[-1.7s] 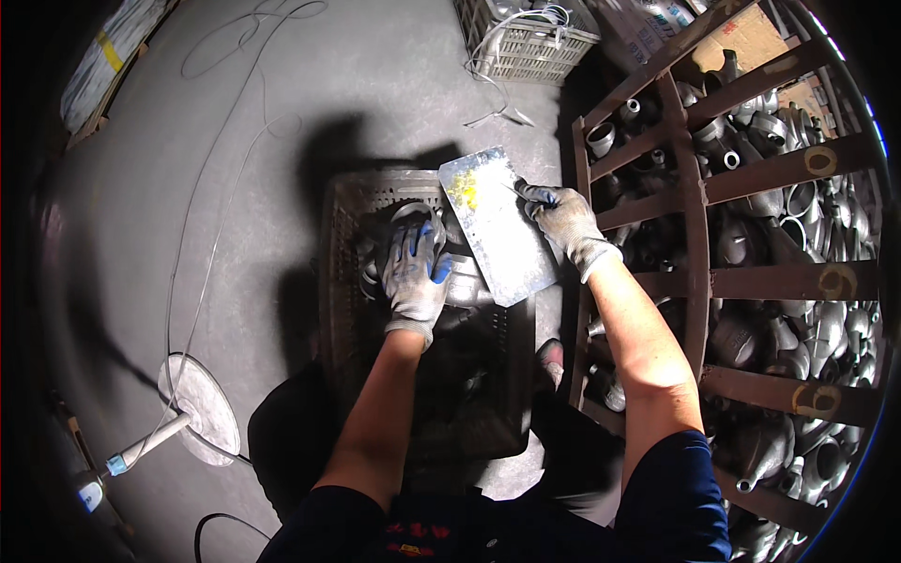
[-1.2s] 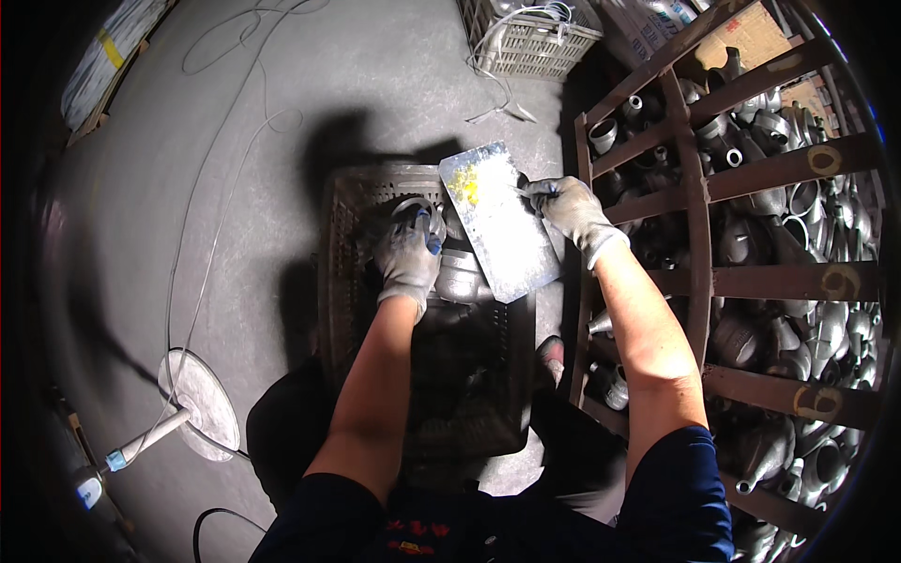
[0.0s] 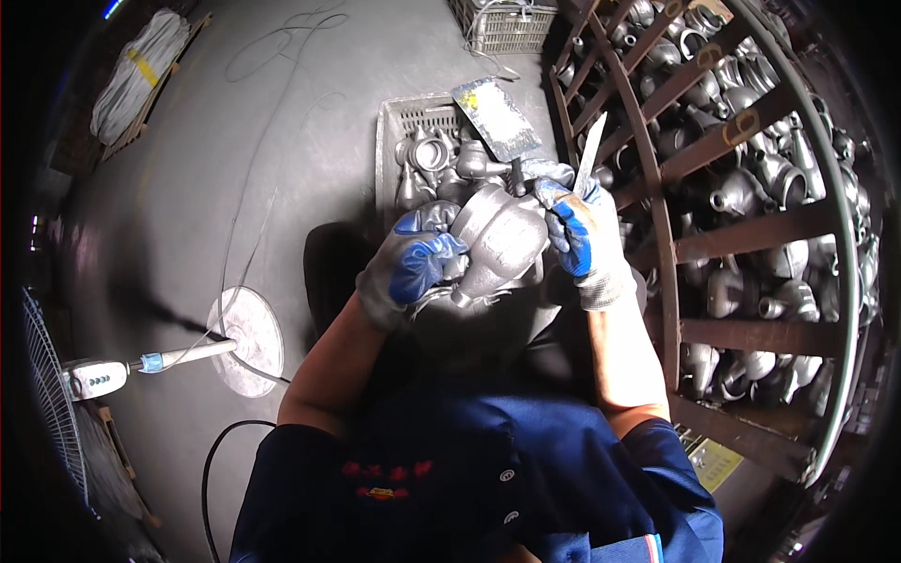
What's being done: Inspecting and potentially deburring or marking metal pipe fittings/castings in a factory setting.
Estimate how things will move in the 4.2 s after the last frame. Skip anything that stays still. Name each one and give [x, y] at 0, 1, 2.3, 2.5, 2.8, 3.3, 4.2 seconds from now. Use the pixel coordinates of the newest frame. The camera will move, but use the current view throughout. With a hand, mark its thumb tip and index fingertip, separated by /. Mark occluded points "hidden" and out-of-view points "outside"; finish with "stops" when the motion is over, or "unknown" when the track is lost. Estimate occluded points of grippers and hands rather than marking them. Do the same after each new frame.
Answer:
silver metal pipe casting: [500, 239] [510, 251] [472, 233] [459, 236] [447, 241] [478, 259] [515, 286]
thin metal scraper knife: [587, 162] [562, 252] [563, 237] [566, 235] [569, 235] [575, 225] [614, 184]
left hand: [455, 245]/[466, 221] [491, 285]/[497, 259] [461, 284]/[465, 258] [475, 284]/[478, 257] [456, 272]/[469, 249] [480, 317]/[490, 289] [492, 397]/[514, 303]
right hand: [541, 189]/[531, 178] [556, 271]/[540, 274] [570, 267]/[555, 238] [572, 278]/[555, 248] [563, 278]/[549, 247] [560, 270]/[550, 232] [563, 230]/[551, 199]

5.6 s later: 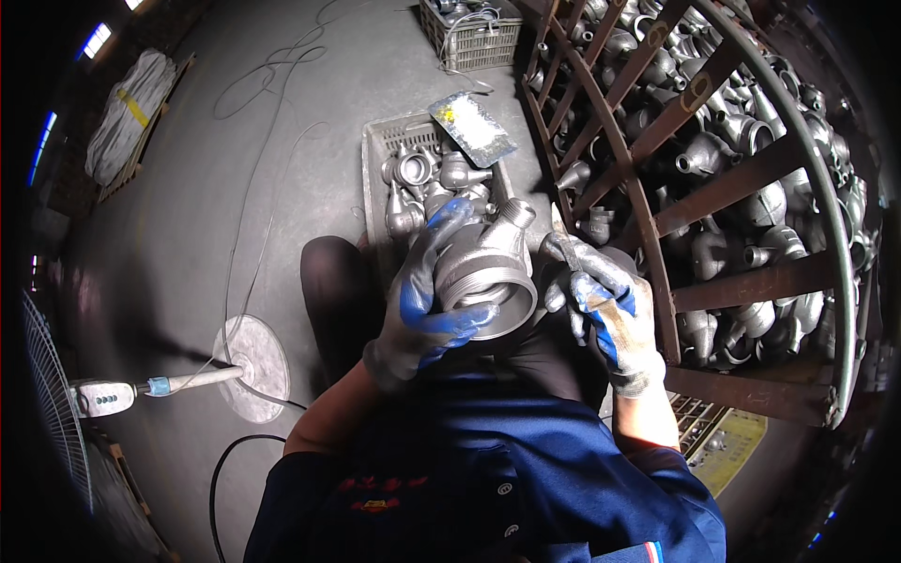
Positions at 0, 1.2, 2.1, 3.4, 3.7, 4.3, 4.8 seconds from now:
silver metal pipe casting: [486, 272] [492, 281] [463, 268] [475, 279] stops
thin metal scraper knife: [565, 242] [571, 214] [592, 249] [530, 250] [534, 250] [533, 246] [528, 259]
left hand: [488, 312]/[465, 207] [499, 329]/[469, 215] [426, 278]/[459, 229] [445, 286]/[461, 225] [450, 291]/[453, 226] [473, 299]/[457, 214] [468, 294]/[453, 215]
right hand: [579, 285]/[562, 249] [520, 264]/[530, 220] [537, 279]/[536, 245] [549, 287]/[543, 257] [558, 291]/[550, 260] [564, 290]/[557, 258] [558, 301]/[550, 270]

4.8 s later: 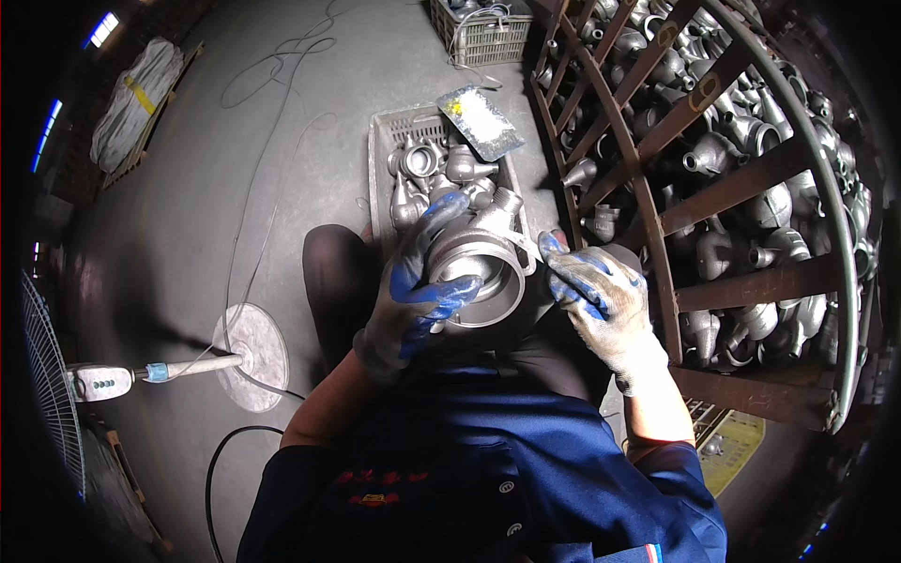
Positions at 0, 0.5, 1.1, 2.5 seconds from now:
left hand: [473, 283]/[461, 204] [477, 297]/[456, 198] [485, 300]/[451, 197] [477, 301]/[460, 199]
right hand: [563, 294]/[557, 263] [582, 284]/[569, 251] [581, 287]/[567, 258] [586, 293]/[572, 254]

